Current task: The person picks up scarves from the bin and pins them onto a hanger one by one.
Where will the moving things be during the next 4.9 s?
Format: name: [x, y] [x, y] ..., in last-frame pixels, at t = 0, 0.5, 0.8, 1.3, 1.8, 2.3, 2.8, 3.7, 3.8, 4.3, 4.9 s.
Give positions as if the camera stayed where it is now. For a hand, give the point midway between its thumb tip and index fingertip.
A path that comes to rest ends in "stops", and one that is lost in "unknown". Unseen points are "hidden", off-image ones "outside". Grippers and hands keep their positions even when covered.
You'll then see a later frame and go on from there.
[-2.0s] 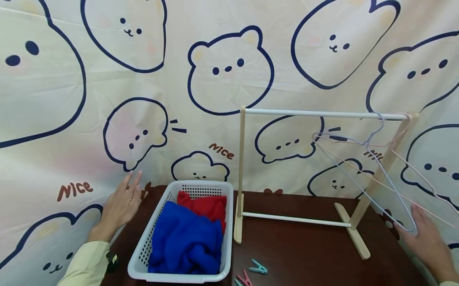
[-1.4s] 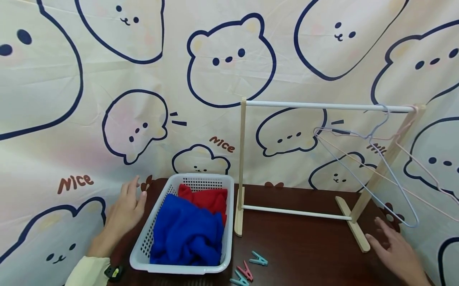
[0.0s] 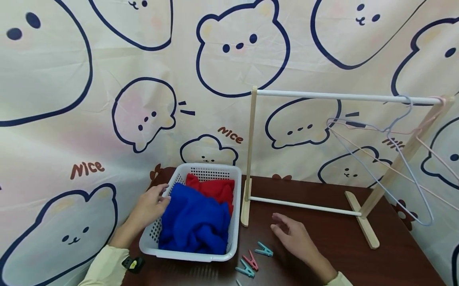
left hand: [164, 191] [170, 192] [171, 193] [171, 195] [173, 196] [172, 197] [182, 202] [188, 201] [188, 203] [184, 200] [183, 189]
right hand: [266, 219] [244, 217] [236, 217] [230, 219] [226, 224] stops

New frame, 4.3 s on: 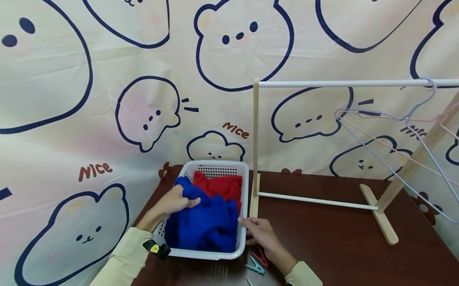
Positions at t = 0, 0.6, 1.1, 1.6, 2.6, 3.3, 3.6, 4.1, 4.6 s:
blue fringed scarf: [202, 218] [202, 215] [202, 214] [203, 208] [205, 189] [218, 184] [221, 182] [226, 179] [230, 178]
left hand: [190, 199] [188, 187] [194, 188] [193, 180] [192, 139] [207, 128] [209, 126] [214, 123] [219, 121]
right hand: [234, 221] [235, 221] [235, 221] [235, 220] [236, 221] [237, 223] [245, 221] [294, 209] [336, 203]

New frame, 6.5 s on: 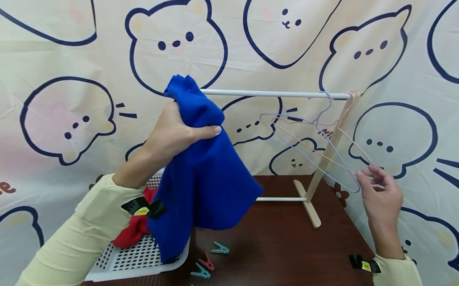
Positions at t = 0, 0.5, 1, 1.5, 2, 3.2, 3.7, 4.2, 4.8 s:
blue fringed scarf: [202, 171] [198, 175] [201, 172] [200, 173] [197, 176] [202, 163] [207, 161] [213, 158] [223, 156]
light blue wire hanger: [313, 137] [311, 138] [312, 137] [312, 138] [315, 139] [308, 135] [302, 139] [290, 144] [278, 150]
left hand: [203, 114] [198, 116] [203, 114] [198, 116] [197, 118] [198, 101] [198, 95] [201, 92] [213, 86]
right hand: [359, 169] [347, 166] [336, 168] [333, 171] [337, 171] [338, 174] [337, 180] [328, 188] [320, 194]

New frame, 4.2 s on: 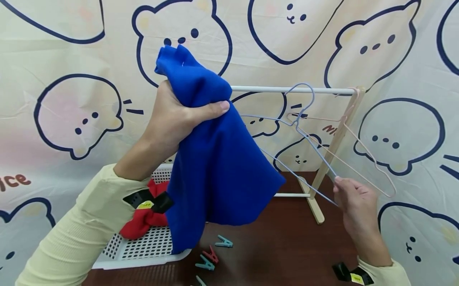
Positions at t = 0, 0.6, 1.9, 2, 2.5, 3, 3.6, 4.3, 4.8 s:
blue fringed scarf: [217, 153] [226, 151] [241, 155] [243, 154] [257, 160] [250, 172] [254, 185] [246, 191] [243, 200]
light blue wire hanger: [293, 140] [281, 145] [277, 148] [278, 147] [281, 137] [279, 135] [283, 133] [252, 148] [250, 153]
left hand: [206, 88] [217, 82] [227, 78] [230, 78] [238, 82] [240, 100] [250, 122] [236, 118] [243, 138]
right hand: [331, 184] [323, 189] [322, 198] [322, 198] [324, 196] [325, 195] [325, 195] [312, 203] [315, 208]

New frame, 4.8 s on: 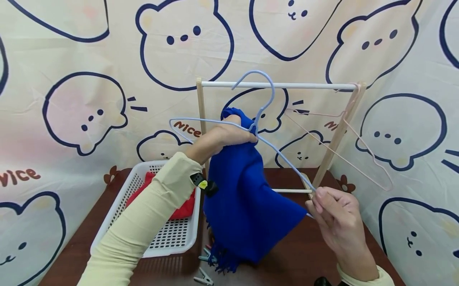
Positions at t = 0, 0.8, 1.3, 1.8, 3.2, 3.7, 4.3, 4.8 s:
blue fringed scarf: [244, 195] [244, 214] [248, 212] [247, 208] [233, 201] [244, 197] [242, 209] [245, 208]
light blue wire hanger: [251, 148] [253, 149] [258, 144] [263, 137] [283, 145] [298, 138] [283, 147] [291, 153]
left hand: [244, 134] [228, 135] [186, 148] [207, 172] [191, 151] [203, 162] [207, 166] [199, 142]
right hand: [314, 200] [318, 199] [320, 195] [328, 192] [355, 205] [361, 201] [349, 200] [362, 212]

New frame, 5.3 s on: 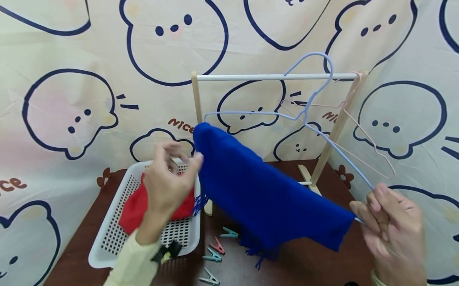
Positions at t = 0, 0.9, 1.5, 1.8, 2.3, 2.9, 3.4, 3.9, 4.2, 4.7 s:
blue fringed scarf: [263, 195] [233, 189] [231, 194] [229, 197] [235, 195] [245, 215] [241, 215] [257, 203] [264, 202] [269, 194]
light blue wire hanger: [296, 137] [272, 130] [257, 140] [248, 142] [234, 146] [246, 147] [238, 147] [281, 132] [291, 128] [308, 125]
left hand: [196, 158] [285, 200] [276, 187] [271, 172] [294, 178] [258, 189] [264, 178] [186, 155] [202, 169] [201, 187]
right hand: [377, 202] [343, 190] [327, 198] [318, 202] [305, 207] [319, 203] [309, 203] [350, 196] [360, 193] [371, 184]

